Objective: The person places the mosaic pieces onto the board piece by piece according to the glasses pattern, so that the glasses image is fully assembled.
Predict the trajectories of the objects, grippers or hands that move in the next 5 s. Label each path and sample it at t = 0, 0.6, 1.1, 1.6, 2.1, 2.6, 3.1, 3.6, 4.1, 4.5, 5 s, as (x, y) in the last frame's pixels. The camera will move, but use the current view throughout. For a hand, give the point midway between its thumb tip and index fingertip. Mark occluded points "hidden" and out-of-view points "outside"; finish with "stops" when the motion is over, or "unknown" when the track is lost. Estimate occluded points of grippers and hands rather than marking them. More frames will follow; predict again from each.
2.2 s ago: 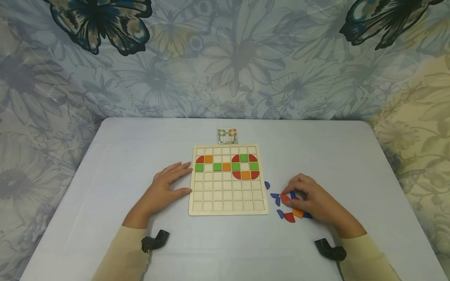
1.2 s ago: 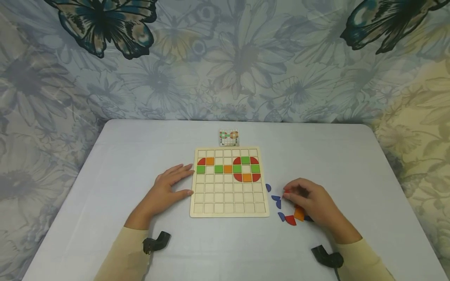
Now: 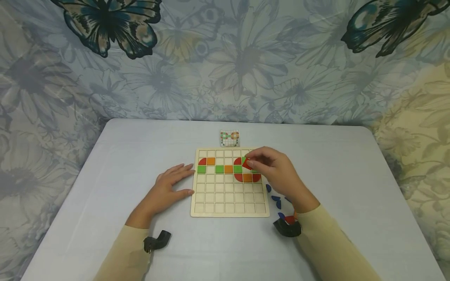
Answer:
red quarter-circle mosaic piece: (247, 164) (226, 155) (219, 160) stops
orange square mosaic piece: (299, 215) (299, 215) (299, 215) (299, 215) (299, 215) (299, 215) (299, 215) (299, 215) (299, 215) (299, 212) (294, 207)
right hand: (253, 161) (231, 152) (224, 159) (222, 157) (221, 149) (246, 144) (279, 156) (312, 170) (302, 199) (299, 207) (300, 207)

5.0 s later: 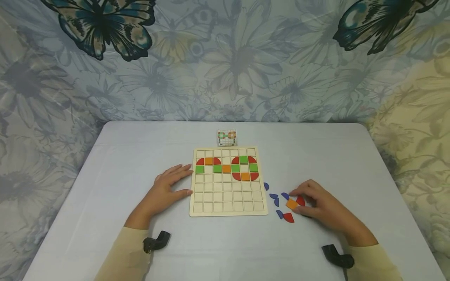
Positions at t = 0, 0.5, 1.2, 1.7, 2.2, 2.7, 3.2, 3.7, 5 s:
orange square mosaic piece: (292, 205) (291, 201) (293, 200) (294, 200) (295, 197) (282, 192) (256, 185) (228, 184) (207, 178)
right hand: (297, 204) (298, 203) (298, 201) (298, 201) (299, 197) (289, 192) (263, 184) (235, 183) (213, 176)

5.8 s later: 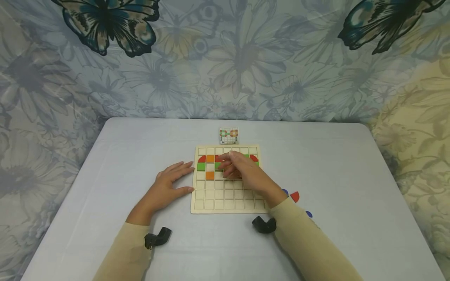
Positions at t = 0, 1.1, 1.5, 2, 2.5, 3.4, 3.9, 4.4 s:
red quarter-circle mosaic piece: (295, 197) (295, 197) (295, 197) (295, 195) (300, 194) (300, 193) (295, 188) (279, 182)
right hand: (229, 156) (304, 160) (303, 178) (299, 193) (302, 196) (303, 196) (297, 189) (284, 184)

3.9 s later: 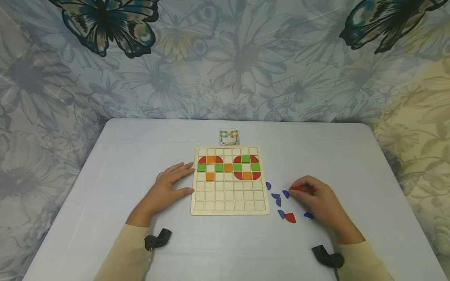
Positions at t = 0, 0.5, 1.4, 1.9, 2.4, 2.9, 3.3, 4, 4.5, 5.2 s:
red quarter-circle mosaic piece: (296, 189) (280, 184) (240, 178) (211, 179) (201, 175) stops
right hand: (297, 190) (285, 185) (244, 180) (216, 180) (208, 175) (207, 175) (206, 175) (205, 174) (204, 169) (227, 155)

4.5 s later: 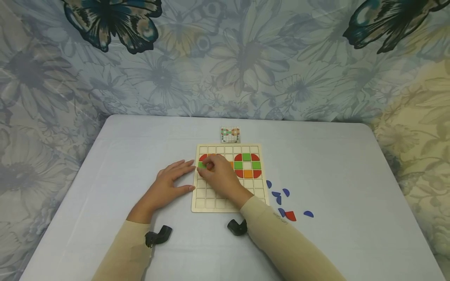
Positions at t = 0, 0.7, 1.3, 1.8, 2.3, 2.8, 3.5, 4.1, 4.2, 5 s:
red quarter-circle mosaic piece: (290, 215) (290, 215) (290, 215) (290, 215) (290, 215) (291, 212) (291, 208) (294, 198) (294, 195) (269, 183)
right hand: (205, 167) (229, 153) (276, 156) (306, 169) (300, 197) (296, 211) (296, 211) (297, 200) (296, 198) (272, 186)

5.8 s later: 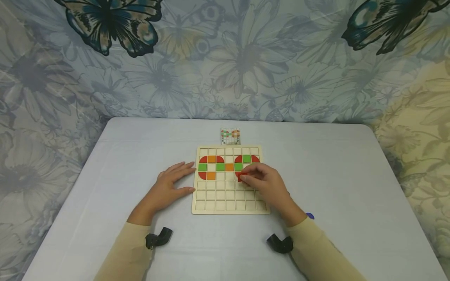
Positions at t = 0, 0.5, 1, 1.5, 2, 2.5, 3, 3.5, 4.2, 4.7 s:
red quarter-circle mosaic piece: (241, 178) (226, 177) (220, 176) stops
right hand: (247, 177) (233, 175) (227, 175) (226, 173) (225, 172) (229, 164) (258, 158) (286, 160) (278, 180) (276, 186)

